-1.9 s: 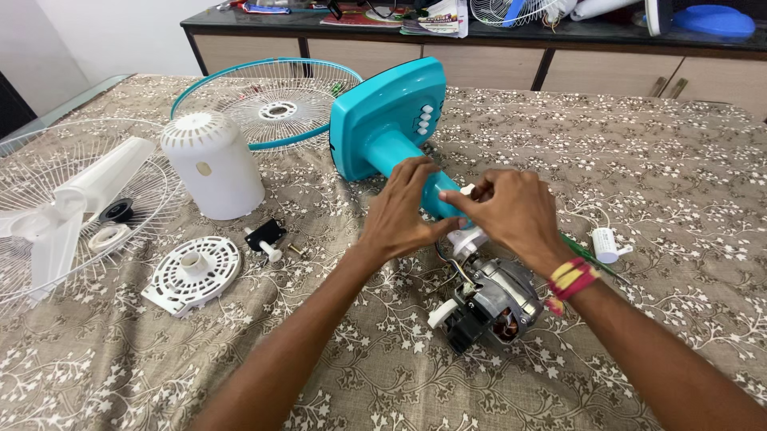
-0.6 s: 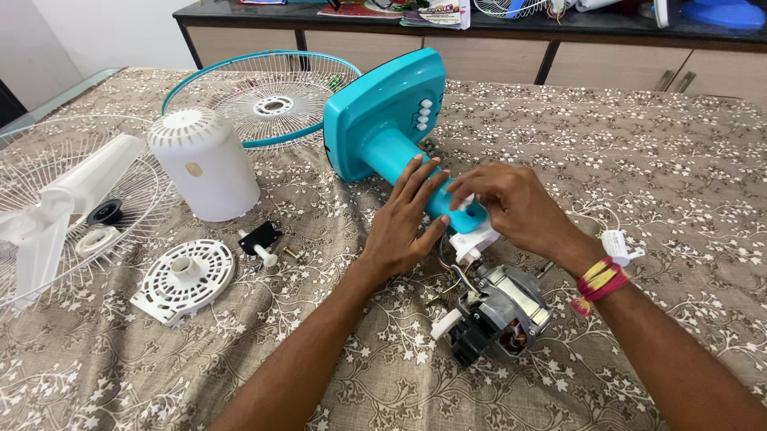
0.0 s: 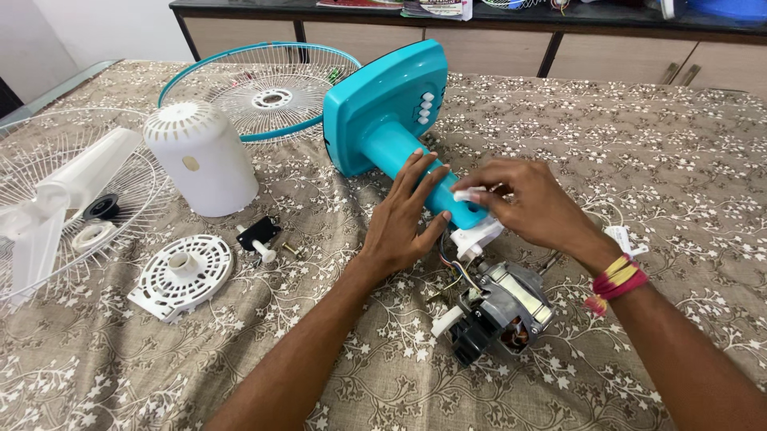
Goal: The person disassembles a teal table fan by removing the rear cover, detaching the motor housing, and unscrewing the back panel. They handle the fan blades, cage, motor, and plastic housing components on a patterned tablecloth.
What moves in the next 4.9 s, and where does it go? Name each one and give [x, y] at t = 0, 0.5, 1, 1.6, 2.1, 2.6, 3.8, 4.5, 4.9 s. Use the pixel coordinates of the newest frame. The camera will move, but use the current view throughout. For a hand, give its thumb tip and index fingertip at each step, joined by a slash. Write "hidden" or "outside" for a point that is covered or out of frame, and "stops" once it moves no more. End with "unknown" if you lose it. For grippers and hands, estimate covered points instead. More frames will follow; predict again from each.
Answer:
left hand: [447, 215]/[446, 166] [447, 214]/[445, 166] [447, 214]/[445, 165] [439, 211]/[453, 197] [435, 211]/[449, 193] [445, 218]/[462, 197] [440, 219]/[452, 206] [442, 218]/[452, 199] [443, 220]/[455, 194]
right hand: [470, 199]/[460, 195] [459, 204]/[466, 170] [485, 182]/[480, 161] [466, 204]/[471, 163] [481, 190]/[476, 174] [462, 199]/[463, 187] [484, 197]/[459, 195] [483, 196]/[458, 186] [476, 185]/[486, 186]

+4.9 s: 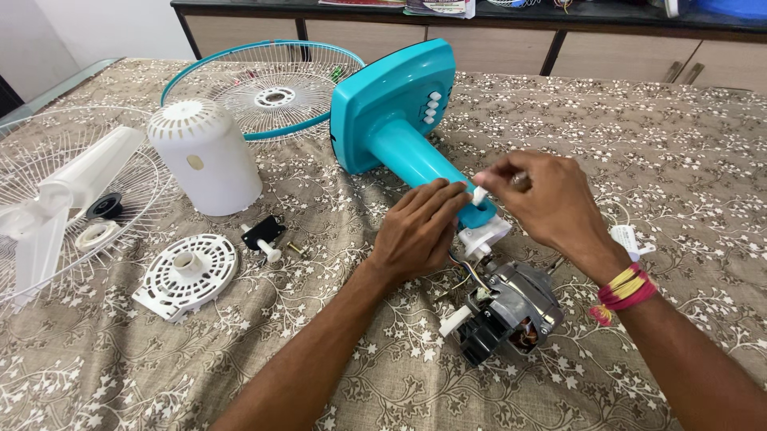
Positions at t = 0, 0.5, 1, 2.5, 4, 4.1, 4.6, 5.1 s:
white wing knob bolt: [479, 194] [483, 186] [476, 186] [440, 187] [273, 299] stops
metal fan motor with white bracket: [507, 308] [507, 308] [507, 308] [507, 308] [507, 308] [507, 308] [503, 305] [506, 324]
left hand: [451, 218]/[464, 193] [462, 220]/[467, 197] [459, 219]/[465, 194] [453, 213]/[448, 186] [424, 186]/[407, 182] [420, 178]/[404, 179] [433, 176]/[438, 180] [435, 181]/[432, 177]
right hand: [485, 183]/[494, 185] [494, 188]/[487, 180] [478, 193]/[468, 177] [436, 193]/[423, 180] [493, 172]/[498, 170] [509, 198]/[521, 194] [484, 217]/[486, 212] [478, 227]/[480, 219]

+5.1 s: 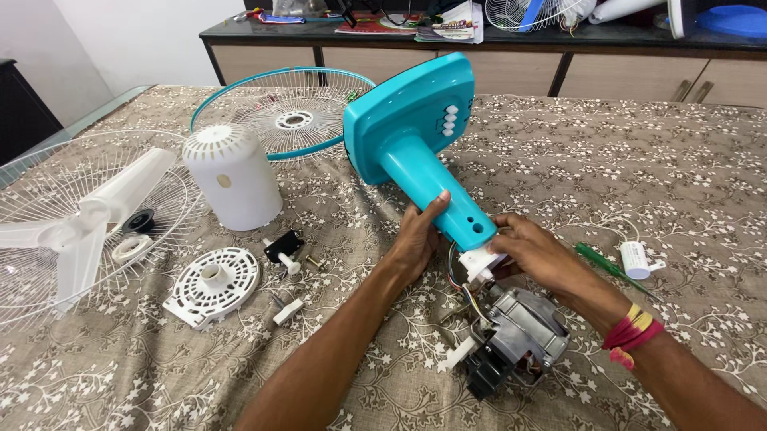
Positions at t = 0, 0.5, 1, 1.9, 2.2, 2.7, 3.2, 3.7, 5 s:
teal fan base with stand: [411, 135] [401, 123] [362, 137] [371, 136] [371, 136] [365, 133] [413, 118] [428, 122] [386, 141]
metal fan motor with white bracket: [514, 335] [514, 333] [521, 325] [516, 315] stops
bundle of motor wires: [458, 278] [462, 275] [474, 258] [457, 250] [460, 248] [449, 248] [447, 263] [447, 267] [467, 259]
left hand: [444, 196]/[441, 192] [448, 191]/[437, 179] [412, 177]/[408, 175] [386, 178]/[411, 170] [395, 179]/[416, 172] [347, 172]/[404, 175] [418, 168]/[426, 185] [428, 171]/[445, 196] [417, 183]/[389, 159]
right hand: [486, 241]/[488, 233] [501, 239]/[500, 216] [531, 231]/[511, 221] [531, 237]/[520, 227] [527, 238]/[518, 230] [533, 242]/[519, 233] [516, 243]/[515, 236] [511, 242]/[510, 242] [504, 248]/[497, 238]

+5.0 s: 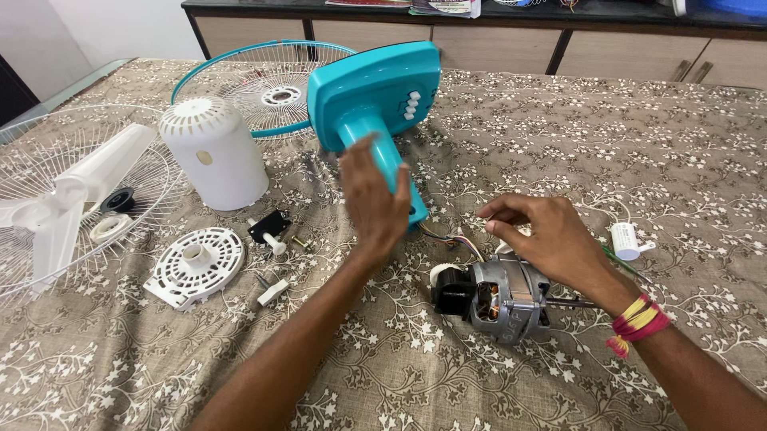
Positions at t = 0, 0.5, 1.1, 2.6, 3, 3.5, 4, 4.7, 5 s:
bundle of motor wires: [454, 239] [463, 240] [475, 211] [472, 218] [467, 220] [470, 221] [471, 221] [470, 220] [460, 216]
left hand: [403, 161]/[374, 136] [473, 238]/[463, 212] [474, 214]/[470, 177] [473, 208]/[469, 213] [471, 210]/[472, 220] [475, 208]/[475, 216] [470, 210]/[472, 209] [466, 200]/[466, 206] [449, 190]/[458, 197]
right hand: [491, 229]/[485, 218] [491, 230]/[485, 221] [495, 213]/[490, 203] [489, 223]/[492, 212] [501, 207]/[496, 198] [484, 219]/[484, 214] [489, 223]/[488, 216] [481, 218]/[475, 223] [483, 214]/[477, 219]

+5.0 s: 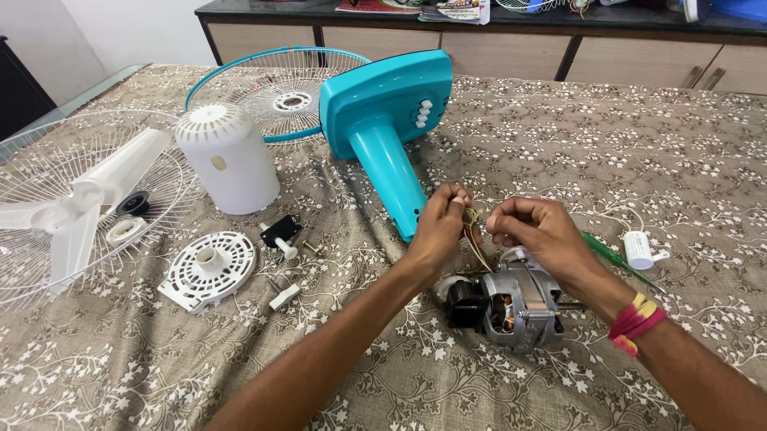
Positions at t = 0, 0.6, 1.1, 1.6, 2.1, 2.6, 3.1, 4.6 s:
bundle of motor wires: [472, 223] [488, 219] [487, 223] [487, 215] [491, 216] [489, 214] [492, 222] [485, 224]
left hand: [461, 196]/[470, 203] [486, 210]/[470, 211] [483, 216]/[469, 222] [491, 213]/[481, 204] [488, 214]/[480, 209] [485, 214]/[481, 212] [490, 221]/[485, 218] [483, 226]/[480, 218]
right hand: [495, 221]/[489, 226] [514, 207]/[507, 211] [494, 214]/[487, 212] [504, 207]/[497, 199] [504, 212]/[499, 205] [506, 212]/[508, 198] [496, 214]/[510, 226] [490, 218]/[493, 221]

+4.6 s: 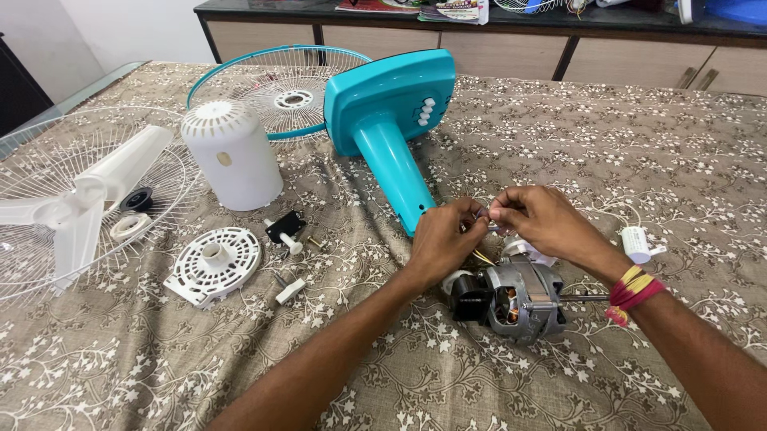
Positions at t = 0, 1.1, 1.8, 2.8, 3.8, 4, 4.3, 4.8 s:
bundle of motor wires: [487, 220] [474, 222] [474, 227] [482, 222] [465, 224] [460, 224] [468, 232] [468, 232]
left hand: [484, 222]/[481, 215] [473, 208]/[469, 208] [471, 196]/[463, 196] [483, 221]/[476, 198] [458, 199]/[457, 189] [450, 190]/[453, 189] [445, 193]/[443, 190] [475, 210]/[468, 212]
right hand: [492, 214]/[494, 218] [485, 229]/[480, 221] [487, 218]/[481, 225] [499, 226]/[498, 212] [546, 245]/[546, 235] [549, 257]/[547, 251] [574, 254]/[572, 254] [607, 253]/[592, 259]

